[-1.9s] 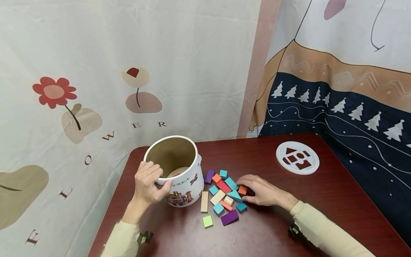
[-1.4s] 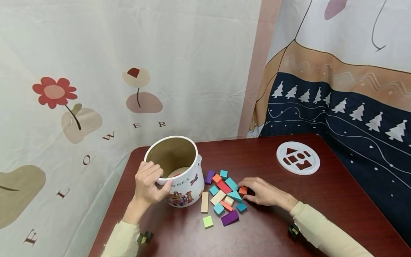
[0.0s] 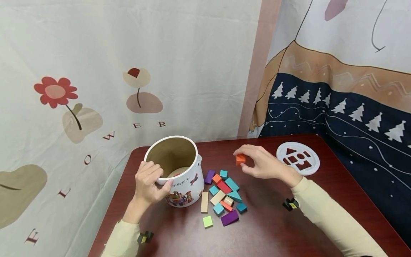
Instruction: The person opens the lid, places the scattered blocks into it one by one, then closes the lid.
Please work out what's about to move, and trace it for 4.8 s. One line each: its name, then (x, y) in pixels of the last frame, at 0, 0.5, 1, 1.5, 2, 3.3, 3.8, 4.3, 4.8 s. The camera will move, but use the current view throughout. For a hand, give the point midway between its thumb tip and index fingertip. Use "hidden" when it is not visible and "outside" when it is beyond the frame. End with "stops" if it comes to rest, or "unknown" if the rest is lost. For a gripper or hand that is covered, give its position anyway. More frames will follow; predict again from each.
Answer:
orange cube block: (241, 159) (234, 147) (220, 137) (199, 131) (175, 134) hidden hidden hidden hidden
right hand: (232, 161) (226, 149) (212, 138) (190, 132) (166, 136) (153, 151) (150, 151) (170, 150) (200, 157)

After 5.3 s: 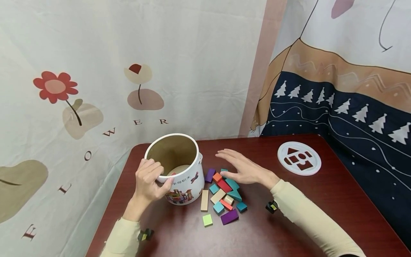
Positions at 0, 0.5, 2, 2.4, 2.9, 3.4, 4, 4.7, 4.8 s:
teal cube block: (224, 171) (224, 171) (228, 166) (229, 157) (229, 146) (220, 138) (193, 136) (170, 147) (169, 148)
right hand: (214, 165) (215, 172) (217, 166) (218, 157) (217, 146) (207, 138) (179, 136) (158, 147) (158, 148)

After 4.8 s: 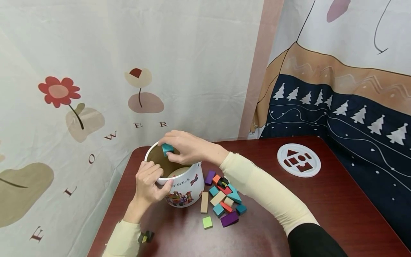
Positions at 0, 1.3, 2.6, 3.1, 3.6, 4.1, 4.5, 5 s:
teal triangular block: (234, 196) (234, 196) (234, 196) (234, 196) (234, 196) (235, 196) (237, 196) (238, 188)
right hand: (158, 150) (154, 151) (203, 167) (220, 187) (224, 197) (225, 199) (227, 200) (228, 192)

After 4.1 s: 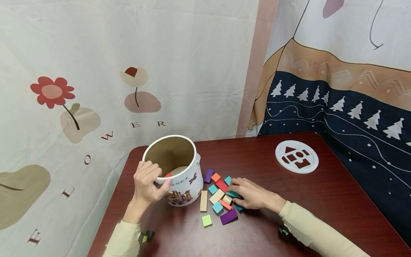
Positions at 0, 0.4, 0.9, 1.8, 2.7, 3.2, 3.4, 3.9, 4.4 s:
teal triangular block: (234, 194) (235, 194) (237, 186) (211, 147) (170, 144) (165, 148) (173, 172) hidden hidden
right hand: (224, 197) (226, 198) (226, 190) (203, 150) (162, 146) (156, 149) (154, 148) stops

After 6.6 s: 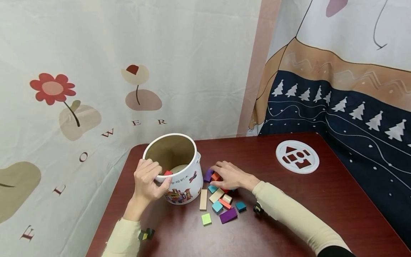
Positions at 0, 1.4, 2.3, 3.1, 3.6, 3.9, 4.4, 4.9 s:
orange cube block: (216, 176) (218, 174) (221, 153) (197, 136) (178, 140) (173, 144) (178, 170) hidden
right hand: (205, 177) (210, 177) (215, 155) (189, 138) (170, 143) (166, 147) (160, 149) (156, 149)

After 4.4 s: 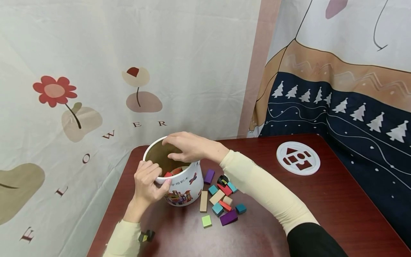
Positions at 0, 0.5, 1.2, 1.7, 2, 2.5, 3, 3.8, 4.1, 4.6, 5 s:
teal rectangular block: (232, 187) (232, 187) (232, 187) (232, 187) (232, 187) (232, 187) (231, 186) (236, 185) (234, 176) (225, 156) (209, 147)
right hand: (160, 150) (155, 151) (172, 152) (204, 160) (214, 172) (221, 187) (223, 189) (226, 185) (225, 177) (217, 158) (200, 149)

